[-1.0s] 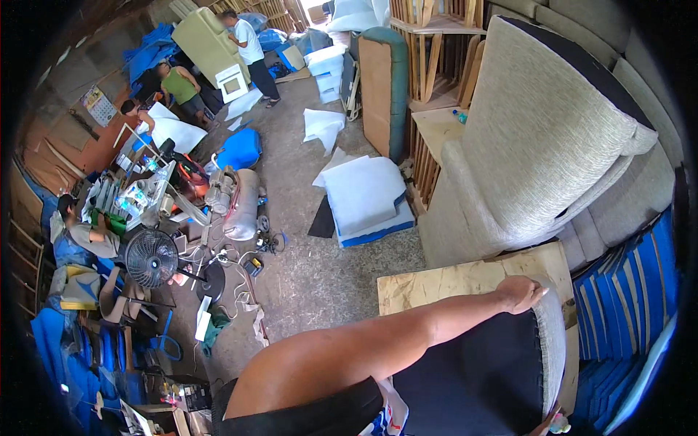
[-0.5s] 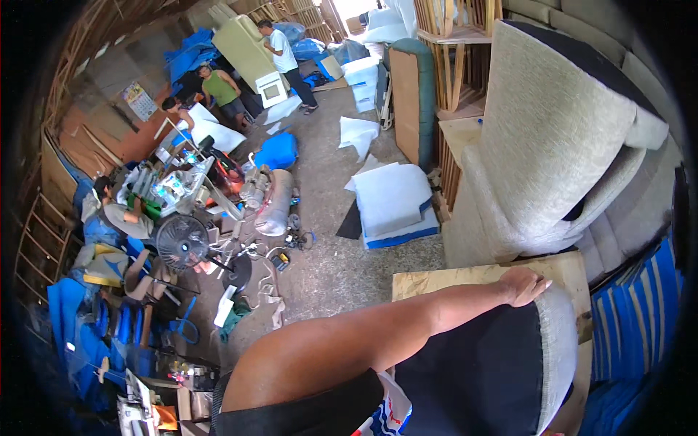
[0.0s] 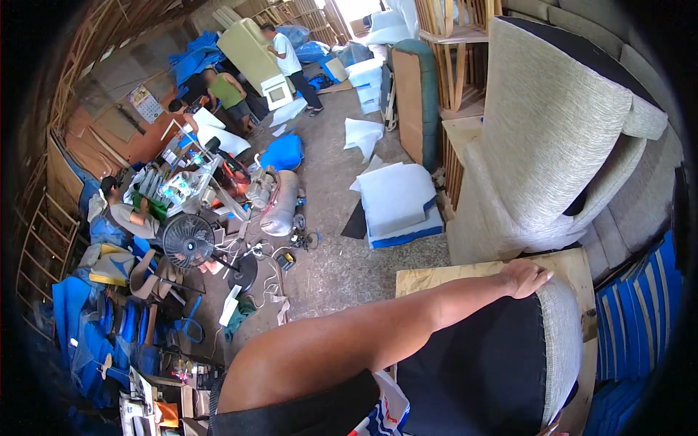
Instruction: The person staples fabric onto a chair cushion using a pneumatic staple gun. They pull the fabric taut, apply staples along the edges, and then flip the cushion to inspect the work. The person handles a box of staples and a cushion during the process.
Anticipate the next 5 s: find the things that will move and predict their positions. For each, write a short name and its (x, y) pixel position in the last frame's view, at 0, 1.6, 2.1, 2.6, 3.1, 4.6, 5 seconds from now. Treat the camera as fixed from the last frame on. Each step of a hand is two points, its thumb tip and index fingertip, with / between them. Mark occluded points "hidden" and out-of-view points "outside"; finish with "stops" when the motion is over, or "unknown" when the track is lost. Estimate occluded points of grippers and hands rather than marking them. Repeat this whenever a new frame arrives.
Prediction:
beige upholstered chair cushion with backrest: (493, 360) (510, 364) (518, 359) (503, 370) (551, 353) (392, 312) (410, 301)
left hand: (549, 274)/(539, 281) (544, 268)/(541, 271) (538, 273)/(536, 275) (520, 271)/(522, 289) (515, 234)/(531, 265) (366, 216)/(382, 197) (367, 248)/(370, 203)
right hand: (554, 394)/(565, 383) (545, 426)/(551, 416) (540, 433)/(546, 423) outside/(516, 431) outside (360, 355)/(380, 342) (403, 343)/(420, 337)

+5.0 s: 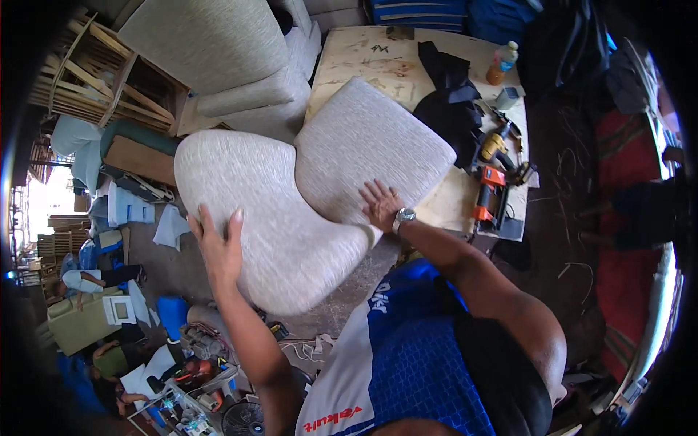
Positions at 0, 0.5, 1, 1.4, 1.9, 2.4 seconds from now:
beige upholstered chair cushion with backrest: (309, 191) (300, 195) (310, 169) (305, 204) (314, 223) (313, 223)
left hand: (237, 217)/(199, 207) (233, 238)/(201, 227) (227, 250)/(193, 243) (224, 268)/(200, 276) (226, 295)/(221, 302) (228, 254)/(213, 253)
right hand: (360, 210)/(358, 194) (320, 220)/(308, 207) (378, 137)/(393, 115) (439, 136)/(442, 139) (434, 125)/(438, 130) (434, 136)/(440, 129)

